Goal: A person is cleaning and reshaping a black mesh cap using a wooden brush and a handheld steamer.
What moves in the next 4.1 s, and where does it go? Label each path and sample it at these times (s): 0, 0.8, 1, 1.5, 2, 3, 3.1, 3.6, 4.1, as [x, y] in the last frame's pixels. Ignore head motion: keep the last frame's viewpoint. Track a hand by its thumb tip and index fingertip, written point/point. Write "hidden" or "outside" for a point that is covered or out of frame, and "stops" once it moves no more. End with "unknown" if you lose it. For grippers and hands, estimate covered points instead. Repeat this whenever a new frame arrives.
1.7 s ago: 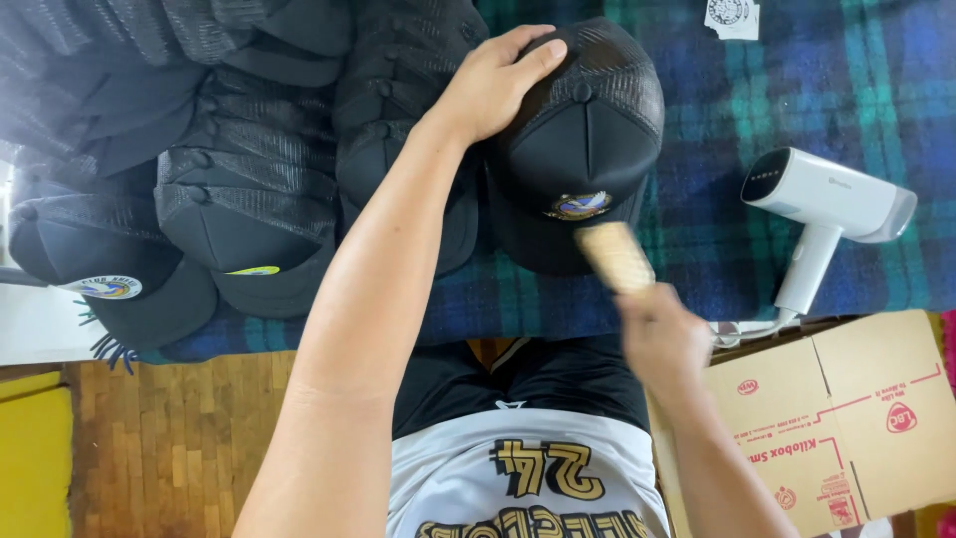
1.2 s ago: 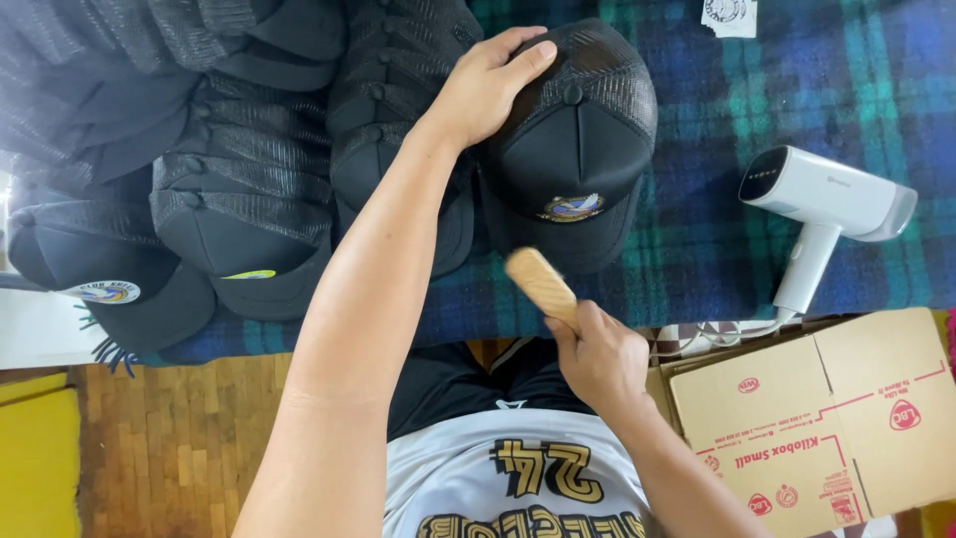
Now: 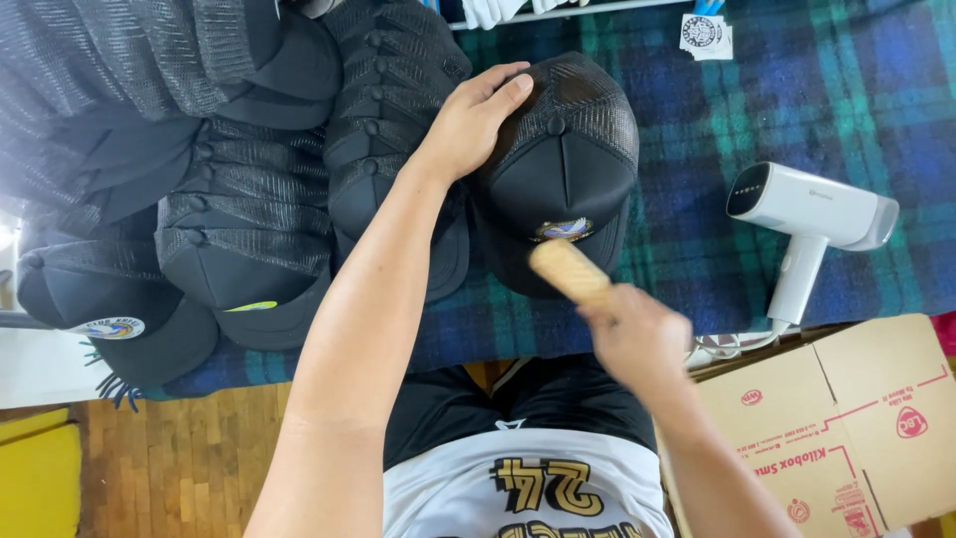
wooden brush: [587, 287] [508, 290] [519, 282] [712, 247] [707, 203] stops
left hand: [522, 79]/[529, 64] [524, 80]/[531, 65] [522, 79]/[531, 63] [466, 77]/[505, 71] [467, 111]/[502, 76] [456, 118]/[499, 86] [451, 122]/[495, 85] [495, 63]/[542, 60] [555, 59]/[552, 83]
right hand: [594, 308]/[596, 313] [508, 306]/[537, 301] [518, 298]/[552, 297] [706, 275]/[721, 245] [675, 120]/[644, 79] [673, 117]/[600, 88] [669, 120]/[601, 88] [663, 121]/[605, 93] [617, 63]/[585, 29]

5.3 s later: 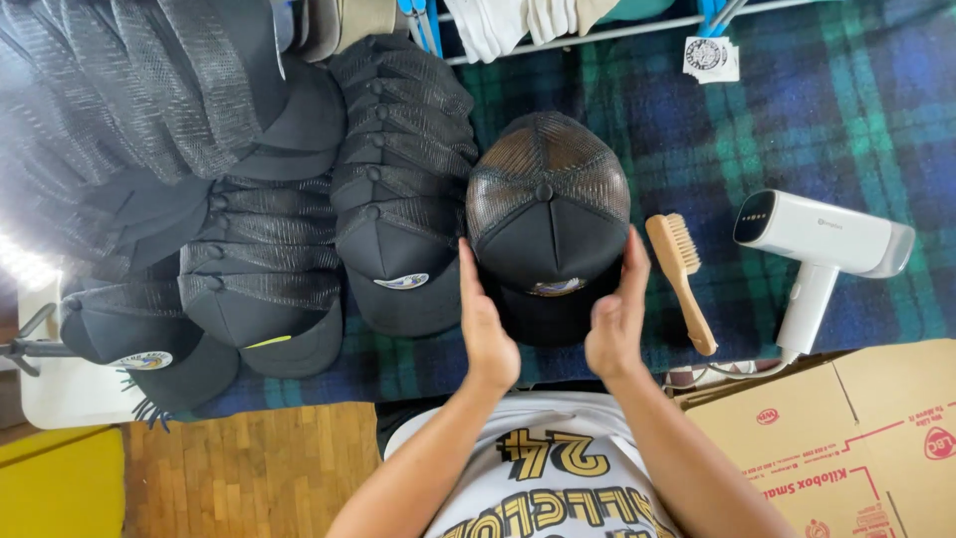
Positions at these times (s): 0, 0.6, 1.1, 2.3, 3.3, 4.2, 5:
black mesh cap with gold eagle crest: [548, 227] [552, 224] [553, 224] [552, 234] [557, 233] [560, 169] [551, 212]
left hand: [476, 297]/[460, 248] [476, 300]/[457, 265] [497, 298]/[507, 291] [539, 134]/[541, 112] [492, 296]/[493, 289] [483, 237]/[484, 221] [545, 207]/[557, 137]
right hand: [612, 306]/[634, 231] [528, 322]/[637, 261] [521, 322]/[628, 263] [629, 240]/[624, 169] [616, 295]/[637, 257] [600, 286]/[690, 193] [616, 263]/[713, 168]

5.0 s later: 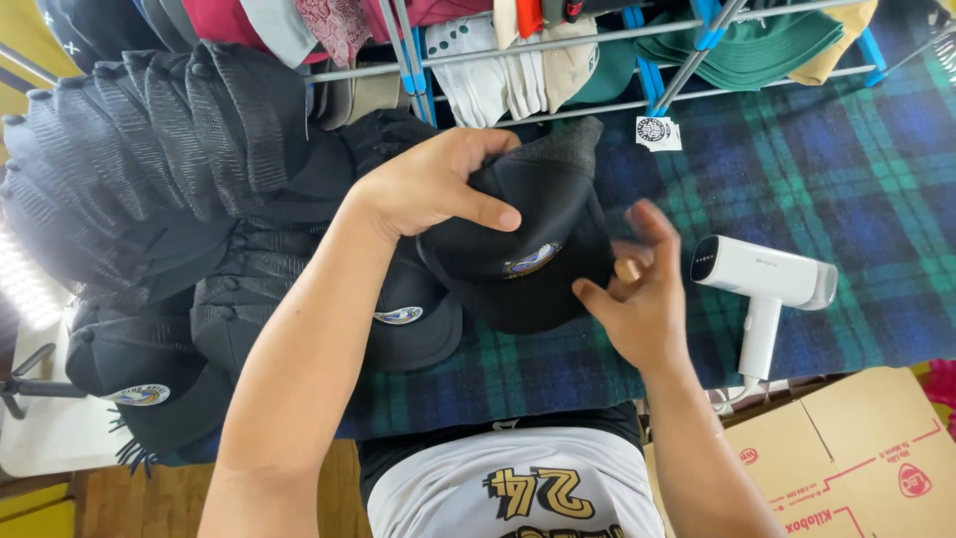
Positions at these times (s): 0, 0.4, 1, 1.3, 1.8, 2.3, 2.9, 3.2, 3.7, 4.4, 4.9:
black mesh cap with gold eagle crest: [523, 232] [555, 240] [585, 174] [738, 162] [843, 121] [786, 138] [772, 143] stops
black mesh cap with round white patch: [406, 302] [406, 302] [406, 302] [406, 302] [406, 302] [406, 302] [406, 302] [406, 302] [406, 302] [369, 305] [366, 262]
left hand: [518, 230]/[527, 179] [602, 220]/[590, 102] [471, 133]/[484, 166] [564, 180]/[539, 138] [577, 240]/[551, 205] [574, 235]/[549, 203] [571, 233]/[552, 201] [545, 233]/[536, 207] [406, 307]/[408, 304] [392, 351]/[350, 320] [386, 316]/[393, 280]
right hand: [582, 287]/[652, 208] [590, 255]/[605, 179] [663, 248]/[674, 192] [745, 244]/[756, 217] [809, 157]/[801, 178] [756, 152]/[769, 183] [646, 275]/[644, 259] [643, 288]/[638, 273] [575, 327]/[571, 317] [441, 336]/[444, 322] [440, 405]/[471, 293]

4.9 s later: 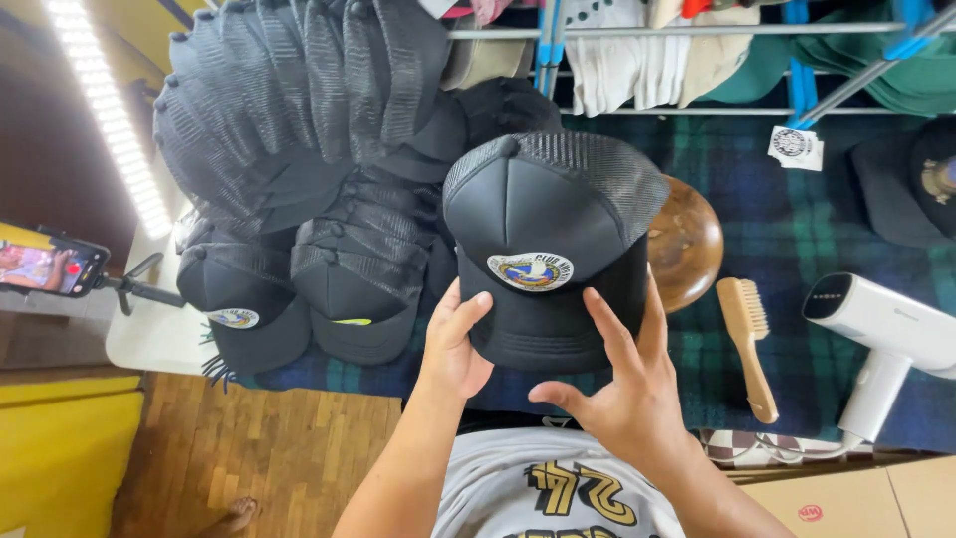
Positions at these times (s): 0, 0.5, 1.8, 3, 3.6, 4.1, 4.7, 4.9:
black mesh cap with round white patch: [550, 251] [599, 190] [669, 257] [574, 305] [648, 344] [639, 347] [630, 328] [615, 305]
left hand: [489, 296]/[497, 260] [544, 216]/[577, 204] [614, 311]/[587, 195] [542, 343]/[548, 266] [620, 336]/[608, 305] [632, 319]/[636, 302] [603, 357]/[609, 358] [607, 322]/[621, 309]
right hand: [535, 399]/[590, 292] [662, 281]/[649, 242] [721, 358]/[666, 320] [580, 339]/[581, 305] [634, 316]/[616, 288] [638, 331]/[619, 332] [662, 301]/[649, 306] [648, 311]/[632, 312]

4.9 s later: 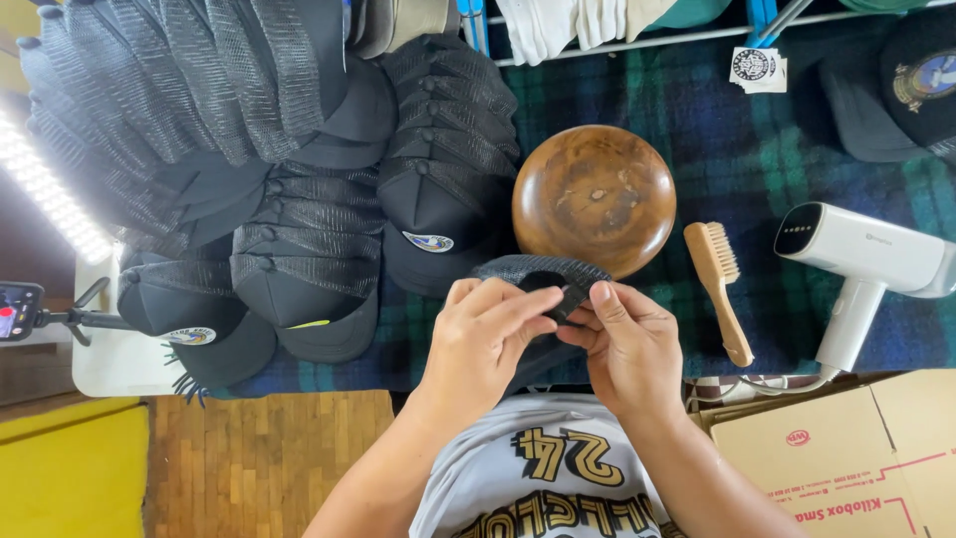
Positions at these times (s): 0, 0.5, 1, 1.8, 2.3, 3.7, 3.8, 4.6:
black mesh cap with round white patch: [541, 306] [540, 302] [548, 305] [543, 299] [539, 296] [542, 313] [541, 312] [536, 329]
left hand: [547, 314]/[559, 300] [557, 313]/[555, 303] [564, 336]/[547, 336] [564, 347]/[536, 359] [562, 347]/[534, 363] [566, 342]/[558, 345] [573, 346]/[563, 346] [507, 336]/[510, 313]
right hand: [601, 287]/[585, 290] [602, 297]/[585, 305] [575, 318]/[594, 291] [572, 317]/[592, 295] [562, 326]/[561, 332] [577, 328]/[565, 322] [575, 330]/[569, 323] [577, 399]/[571, 387]

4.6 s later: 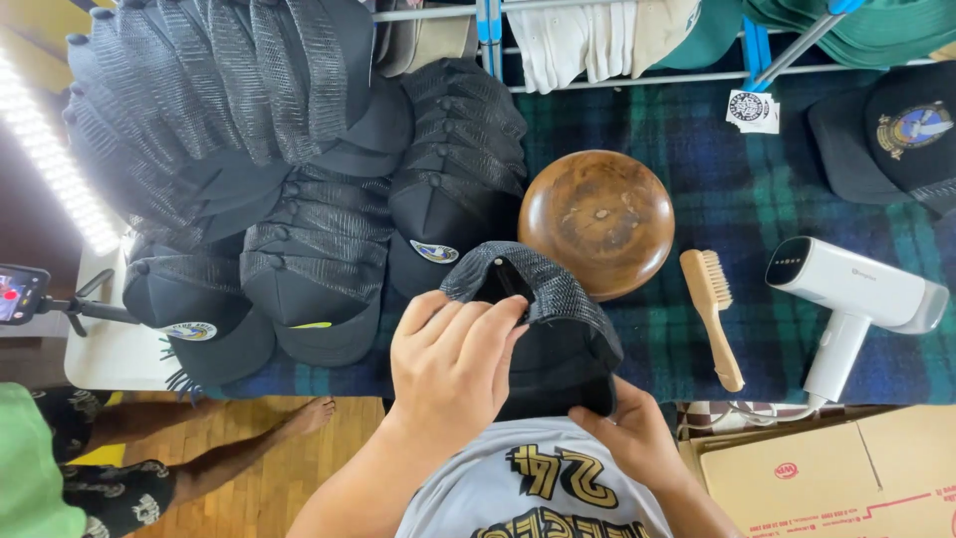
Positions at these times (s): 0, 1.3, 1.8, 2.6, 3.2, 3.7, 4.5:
black mesh cap with round white patch: [538, 332] [752, 132] [599, 232] stops
left hand: [515, 325]/[518, 305] [505, 221]/[471, 154] [551, 237]/[527, 147] [520, 203]/[540, 140] [512, 218]/[537, 136] [575, 226]/[556, 123] [593, 295]/[519, 168]
right hand: [572, 408]/[566, 396] [804, 269]/[750, 216] [640, 329]/[585, 304] [679, 160]/[617, 115] [699, 196]/[633, 140] [690, 180]/[649, 114] [621, 285]/[667, 167]

